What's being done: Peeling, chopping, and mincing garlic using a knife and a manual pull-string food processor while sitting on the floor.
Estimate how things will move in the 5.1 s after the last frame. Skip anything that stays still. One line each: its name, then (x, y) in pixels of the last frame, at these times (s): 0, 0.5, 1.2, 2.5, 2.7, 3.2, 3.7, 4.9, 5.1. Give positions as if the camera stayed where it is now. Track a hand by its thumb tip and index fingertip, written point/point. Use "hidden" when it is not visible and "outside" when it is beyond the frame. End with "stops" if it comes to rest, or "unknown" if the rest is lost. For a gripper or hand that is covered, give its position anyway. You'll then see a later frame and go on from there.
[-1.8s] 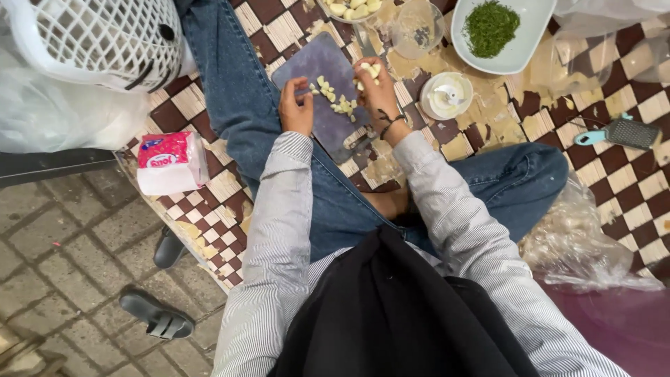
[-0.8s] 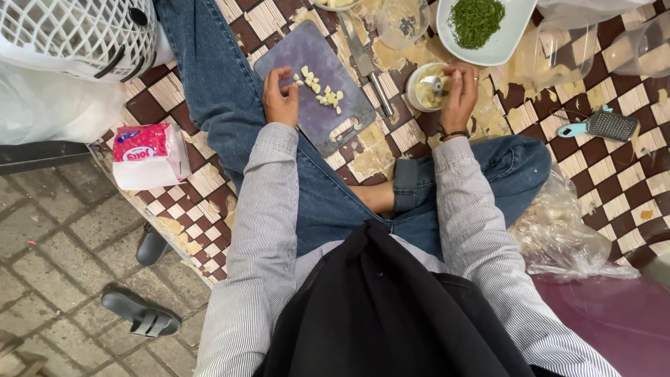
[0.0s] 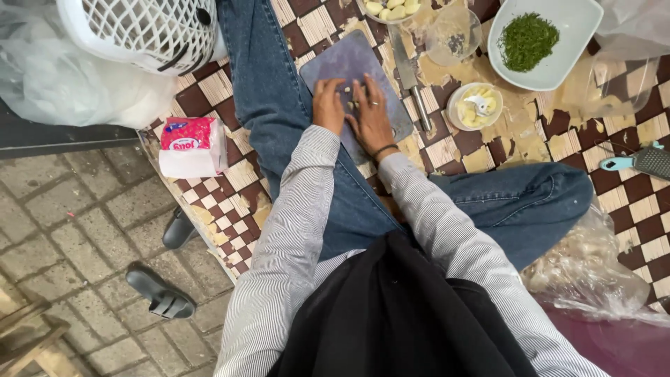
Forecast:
white chopper blade: (477, 103) (477, 103) (477, 103) (477, 103) (477, 103) (480, 104) (489, 107) stops
handful of chopped garlic: hidden hidden (372, 82) (500, 101) (469, 110) hidden hidden hidden hidden
left hand: (339, 96)/(346, 83) (331, 94)/(330, 76) (333, 89)/(333, 73) (429, 70)/(424, 69) (372, 80)/(368, 78) (348, 88)/(343, 89) (333, 89)/(333, 82) (376, 118)/(373, 96) (371, 118)/(374, 101)
right hand: (346, 111)/(355, 80) (337, 101)/(335, 80) (366, 75)/(364, 77) (501, 95)/(500, 93) (494, 102)/(492, 92) (490, 112)/(485, 102) (503, 108)/(492, 99) (436, 101)/(434, 101) (433, 98)/(432, 97)

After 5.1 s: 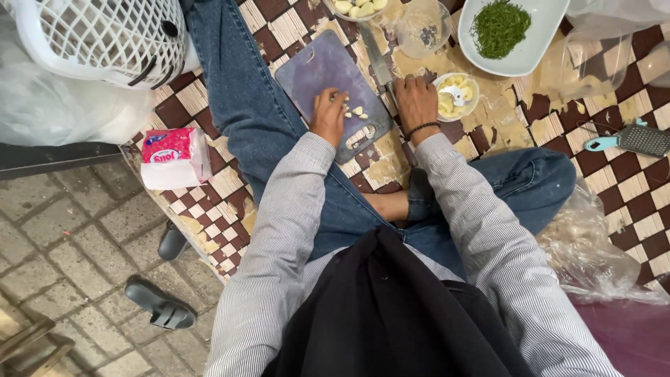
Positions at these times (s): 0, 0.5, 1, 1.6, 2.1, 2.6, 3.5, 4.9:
handful of chopped garlic: (352, 110) (344, 99) (342, 101) (347, 97) (459, 89) (451, 93) hidden hidden
left hand: (345, 112)/(346, 94) (339, 114)/(340, 89) (338, 108)/(337, 92) (340, 103)/(338, 94) (446, 96)/(451, 82) (425, 88)/(436, 74) (329, 108)/(328, 101) (311, 69)/(310, 51)
right hand: (402, 87)/(400, 86) (345, 116)/(351, 89) (342, 108)/(346, 85) (344, 102)/(347, 90) (448, 96)/(459, 79) (478, 88)/(475, 77) (482, 100)/(470, 96) (444, 58)/(440, 45)

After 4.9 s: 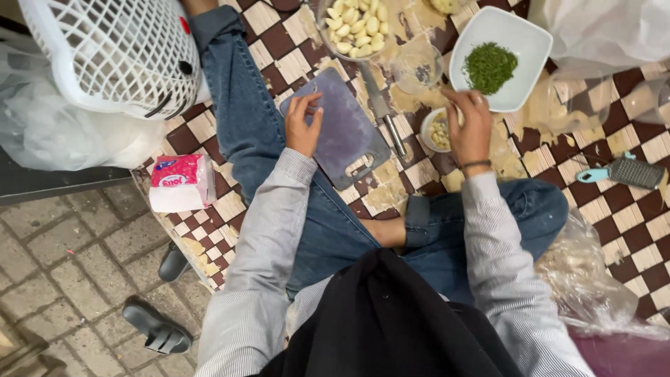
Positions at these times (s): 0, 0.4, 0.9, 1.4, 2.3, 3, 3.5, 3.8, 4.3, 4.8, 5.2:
steel kitchen knife: (381, 109) (381, 109) (381, 109) (381, 109) (381, 109) (381, 109) (358, 144) (358, 148) (351, 145) (351, 148) (350, 158)
peeled garlic clove: hidden hidden hidden hidden (341, 114) (343, 135) (342, 137) (343, 138) (341, 133) (342, 140) (342, 145)
left hand: (322, 110)/(322, 95) (318, 115)/(317, 97) (317, 112)/(315, 93) (320, 113)/(318, 94) (324, 122)/(322, 110) (342, 140)/(340, 135) (344, 141)/(342, 136) (344, 142)/(343, 137) (343, 143)/(341, 138) (344, 145)/(341, 141) (343, 147)/(339, 143)
right hand: (446, 104)/(442, 94) (374, 34)/(374, 29) (335, 15)/(327, 2) (333, 20)/(330, 9) (339, 120)/(340, 108) (394, 146)/(399, 126) (376, 177)/(379, 162) (378, 182)/(378, 164) (373, 179)/(369, 156) (370, 181)/(368, 159) (370, 195)/(367, 171)

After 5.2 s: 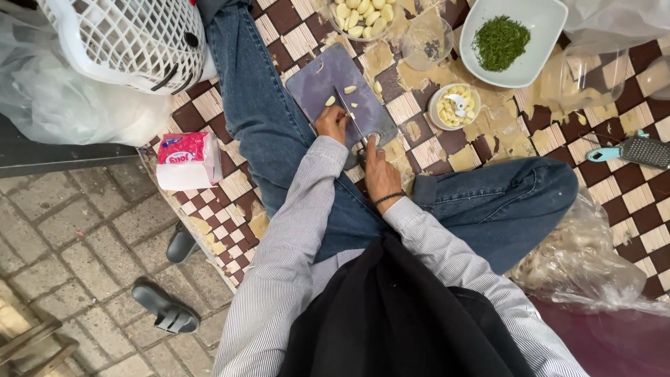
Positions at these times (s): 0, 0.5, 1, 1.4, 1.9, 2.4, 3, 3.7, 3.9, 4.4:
steel kitchen knife: (356, 126) (364, 103) (364, 101) (366, 115) (366, 134) (369, 123) (369, 128) (366, 128) (366, 131) (371, 127)
peeled garlic clove: (330, 101) (330, 101) (330, 101) (330, 101) (342, 116) (347, 105) (351, 108) (351, 110) (353, 109) hidden
left hand: (349, 116)/(345, 112) (350, 98)/(351, 94) (354, 97)/(355, 94) (341, 97)/(338, 72) (341, 117)/(339, 95) (345, 109)/(343, 101) (347, 112)/(346, 107) (347, 116)/(348, 112) (347, 113)/(347, 110) (349, 109)/(348, 107)
right hand: (376, 159)/(374, 135) (377, 146)/(382, 120) (378, 141)/(381, 115) (376, 151)/(380, 130) (378, 166)/(382, 145) (383, 158)/(386, 136) (382, 162)/(385, 141) (380, 161)/(382, 139) (381, 164)/(383, 142) (384, 159)/(386, 138)

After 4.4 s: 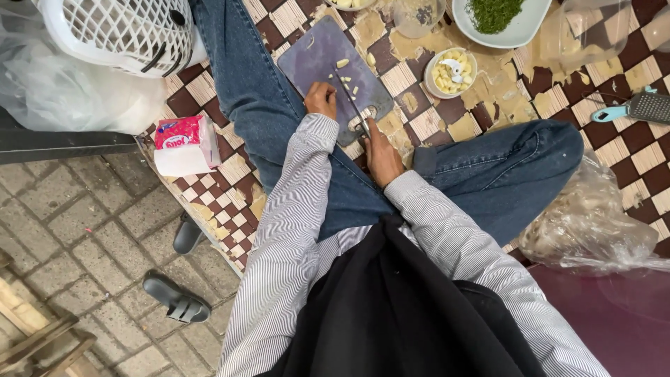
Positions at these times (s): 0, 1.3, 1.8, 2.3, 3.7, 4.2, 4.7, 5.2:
peeled garlic clove: (342, 63) (334, 87) (333, 89) (331, 90) hidden hidden hidden hidden
peeled garlic clove: (371, 59) (371, 59) (371, 59) (371, 59) (341, 57) (337, 86) stops
left hand: (333, 94)/(332, 91) (329, 89)/(327, 87) (330, 91)/(329, 88) (328, 93)/(324, 90) (334, 63)/(328, 60) (333, 91)/(328, 89) stops

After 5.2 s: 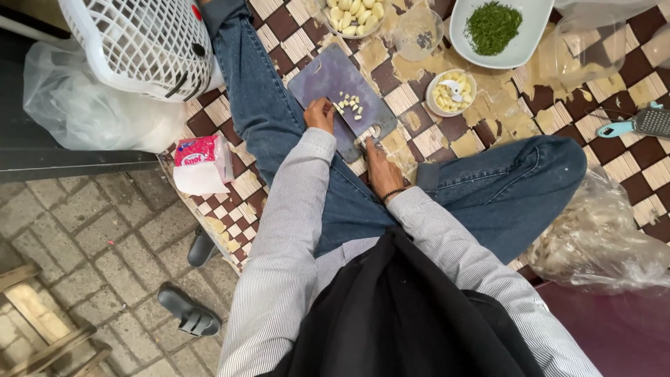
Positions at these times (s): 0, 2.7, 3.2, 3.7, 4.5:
left hand: (334, 111)/(331, 107) (306, 61)/(306, 43) (333, 124)/(332, 116) stops

